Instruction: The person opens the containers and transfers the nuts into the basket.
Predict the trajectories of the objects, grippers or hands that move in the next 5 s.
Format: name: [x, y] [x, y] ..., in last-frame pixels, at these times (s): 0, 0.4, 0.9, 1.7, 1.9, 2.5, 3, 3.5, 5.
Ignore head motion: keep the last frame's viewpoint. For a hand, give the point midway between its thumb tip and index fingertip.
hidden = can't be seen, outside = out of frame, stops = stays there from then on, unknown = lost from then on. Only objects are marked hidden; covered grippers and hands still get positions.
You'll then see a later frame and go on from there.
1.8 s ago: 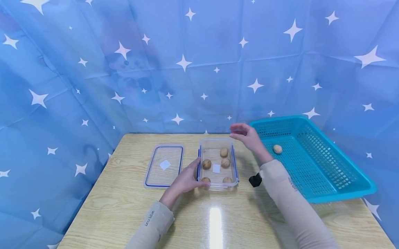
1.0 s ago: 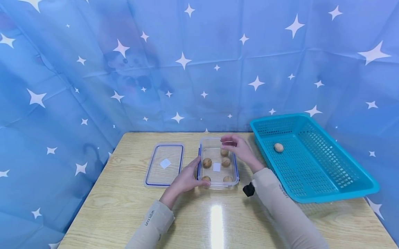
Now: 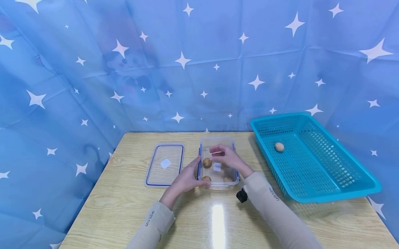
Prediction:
brown walnut: [207, 163] [207, 163] [206, 165] [205, 164] [206, 161] [209, 150] [218, 140] [232, 130] [273, 128]
right hand: [215, 154] [212, 158] [211, 163] [210, 164] [210, 161] [214, 150] [223, 139] [237, 130] [278, 127]

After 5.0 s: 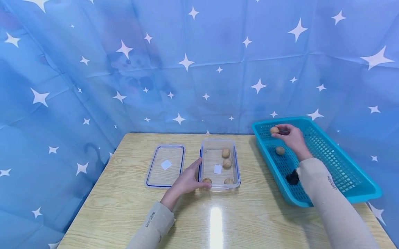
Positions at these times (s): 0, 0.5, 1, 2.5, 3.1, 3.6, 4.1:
brown walnut: [274, 131] [278, 139] [277, 145] [275, 150] stops
right hand: [279, 130] [283, 139] [282, 144] [280, 139] [273, 128] [261, 121] [247, 124]

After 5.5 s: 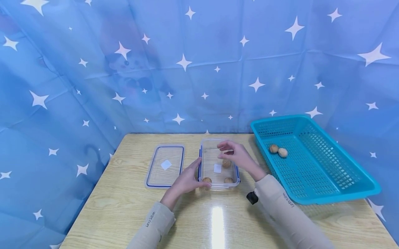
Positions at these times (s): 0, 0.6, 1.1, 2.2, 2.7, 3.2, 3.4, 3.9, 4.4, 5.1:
brown walnut: [207, 181] [207, 181] [207, 181] [207, 181] [207, 180] [207, 180] [207, 180] [207, 180] [207, 178] [212, 161]
right hand: [223, 151] [216, 162] [213, 168] [211, 178] [211, 179] [212, 180] [212, 181] [211, 181] [211, 178] [216, 161]

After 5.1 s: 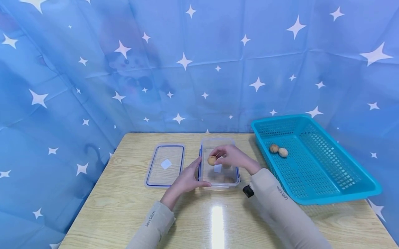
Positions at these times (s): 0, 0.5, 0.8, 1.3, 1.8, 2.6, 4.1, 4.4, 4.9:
brown walnut: [212, 160] [221, 147] [229, 141] [244, 133] [261, 126] [279, 132] [278, 147] stops
right hand: [216, 160] [226, 146] [234, 140] [250, 132] [268, 125] [286, 130] [291, 140] [291, 134] [287, 126]

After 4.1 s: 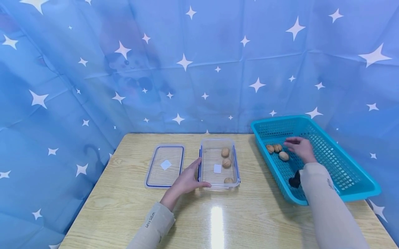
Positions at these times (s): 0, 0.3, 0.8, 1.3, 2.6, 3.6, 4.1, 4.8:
light brown walnut: [226, 163] [226, 163] [226, 163] [226, 163] [226, 163] [213, 167] [207, 169] [206, 171]
right hand: [290, 141] [290, 135] [287, 126] [280, 116] [238, 142] [216, 158] [210, 167] [211, 170]

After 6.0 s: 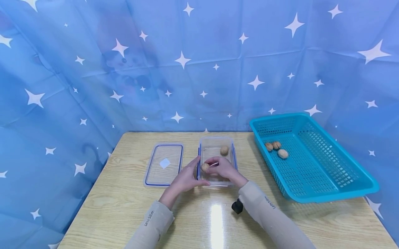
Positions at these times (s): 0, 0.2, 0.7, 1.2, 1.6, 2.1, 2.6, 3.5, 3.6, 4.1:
light brown walnut: [205, 167] [206, 164] [210, 151] [223, 138] [236, 127] [260, 117] [273, 117] [283, 131] [283, 134] [284, 143]
right hand: [210, 167] [210, 164] [216, 150] [228, 138] [243, 127] [266, 115] [278, 116] [289, 130] [290, 133] [291, 142]

